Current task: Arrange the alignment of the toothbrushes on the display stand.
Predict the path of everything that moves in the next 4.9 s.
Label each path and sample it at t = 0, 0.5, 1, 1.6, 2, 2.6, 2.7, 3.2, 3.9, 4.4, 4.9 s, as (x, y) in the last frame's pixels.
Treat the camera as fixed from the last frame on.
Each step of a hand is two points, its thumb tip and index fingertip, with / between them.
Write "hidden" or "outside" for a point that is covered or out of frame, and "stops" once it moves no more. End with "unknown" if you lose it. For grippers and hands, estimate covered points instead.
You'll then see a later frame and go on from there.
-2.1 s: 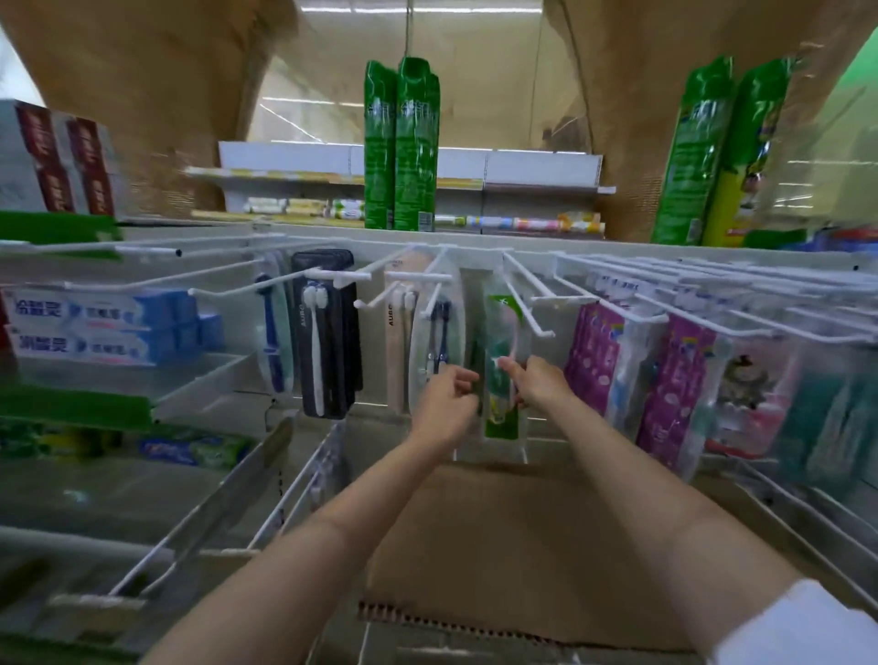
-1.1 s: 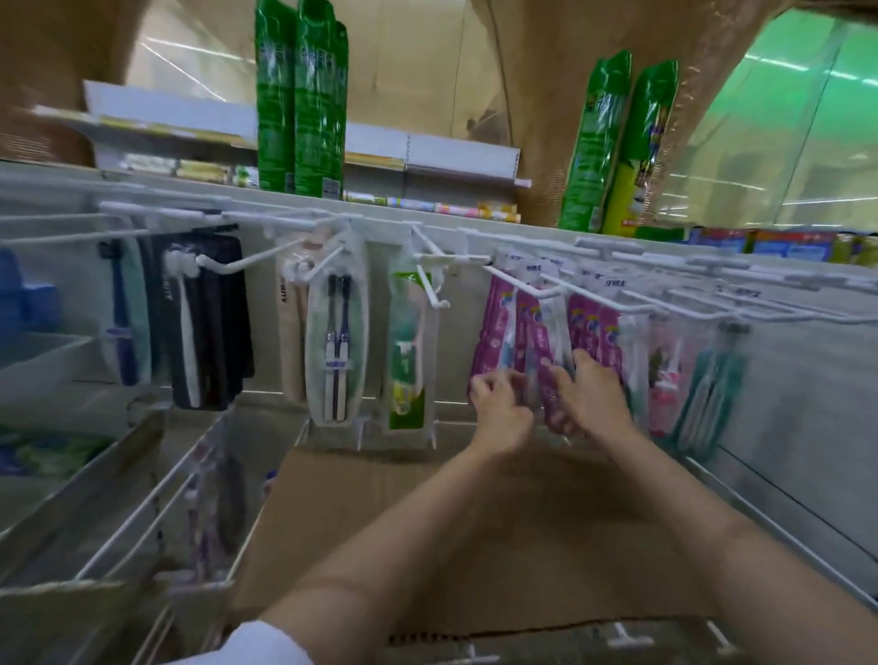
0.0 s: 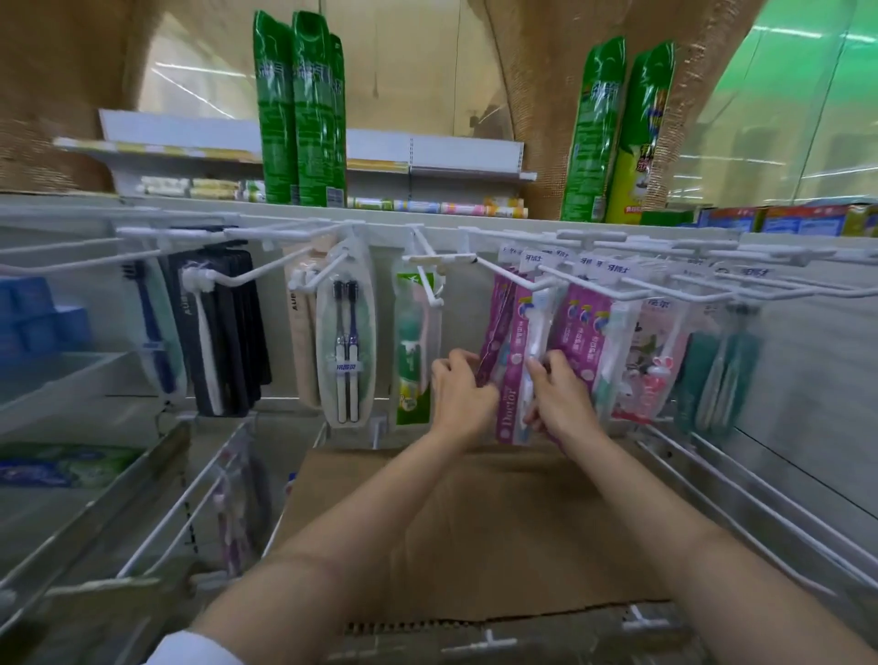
bunch of purple toothbrush packs: (519, 357) (511, 343) (510, 333) stops
bunch of purple toothbrush packs: (593, 343) (593, 343) (593, 343) (626, 361) (635, 361) (627, 361) (628, 363) (598, 356) (572, 342) (596, 337) (596, 337)
pink cartoon toothbrush pack: (653, 362) (653, 362) (653, 362) (653, 362) (653, 362) (653, 362) (653, 362) (653, 362) (653, 362) (653, 362) (689, 345)
left hand: (495, 379)/(479, 361) (478, 375)/(478, 359) (524, 418)/(532, 402) (621, 444)/(604, 389) (564, 407)/(570, 369) (594, 405)/(588, 352) (590, 392)/(575, 342) (534, 355)/(539, 337) (533, 356)/(540, 341) (565, 366)/(575, 353) (647, 398)/(659, 371)
right hand: (530, 357)/(533, 372) (524, 339)/(528, 345) (598, 410)/(586, 406) (630, 357)/(650, 364) (635, 357)/(651, 370) (631, 357)/(649, 374) (624, 360)/(637, 377) (588, 351)/(587, 363) (580, 342)/(573, 335) (575, 388)/(578, 398) (651, 349)/(667, 350)

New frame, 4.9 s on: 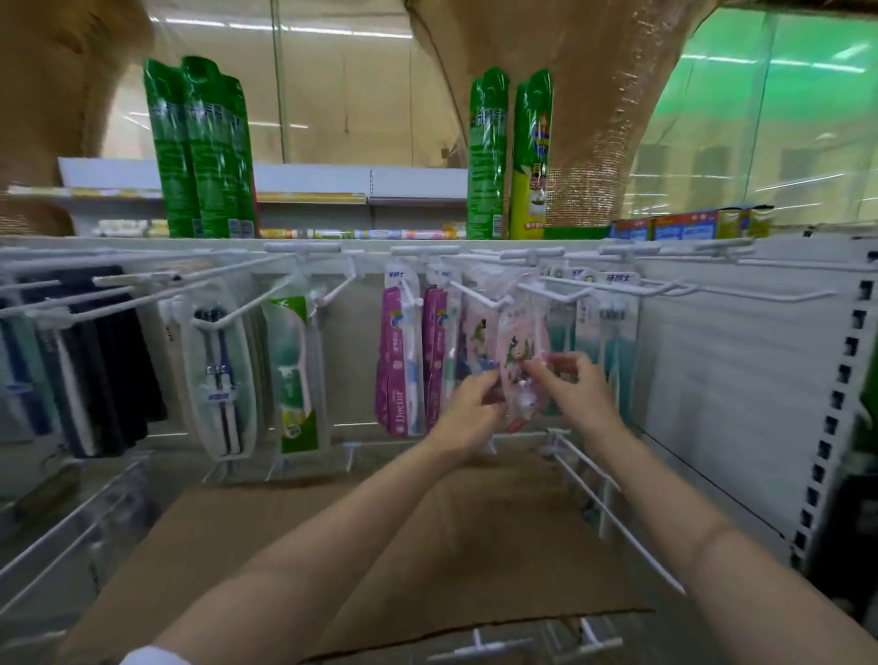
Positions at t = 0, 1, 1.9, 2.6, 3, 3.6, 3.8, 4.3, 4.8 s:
pink cartoon toothbrush pack: (520, 354) (552, 345) (497, 347) (490, 344) stops
teal twin toothbrush pack: (606, 343) (606, 343) (606, 343) (606, 343) (642, 365) (617, 365) (601, 366) (583, 352) (581, 349)
left hand: (513, 410)/(527, 381) (523, 403)/(498, 357) (470, 385)/(456, 365) (554, 400)/(561, 370) (569, 400)/(552, 366) (580, 398)/(575, 367) (565, 390)/(560, 369) (555, 386)/(560, 371) (557, 389)/(560, 375)
right hand: (520, 360)/(543, 360) (569, 339)/(581, 335) (509, 344)/(519, 345) (619, 360)/(640, 360) (643, 365)/(650, 376) (621, 366)/(622, 381) (604, 360)/(605, 380) (589, 345)/(594, 359) (587, 350)/(588, 360)

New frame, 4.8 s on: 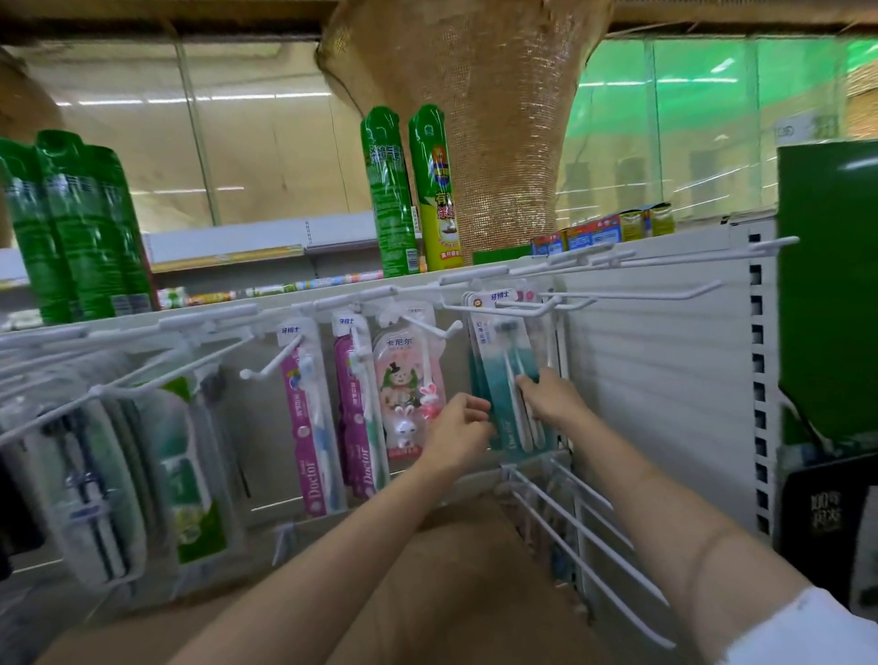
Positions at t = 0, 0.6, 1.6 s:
clear white toothbrush pack: (549, 343) (545, 362) (550, 367)
left hand: (488, 426)/(491, 409) (513, 435)/(520, 423) (499, 444)/(510, 427)
right hand: (518, 375)/(524, 385) (545, 375)/(561, 368) (557, 348)/(558, 358)

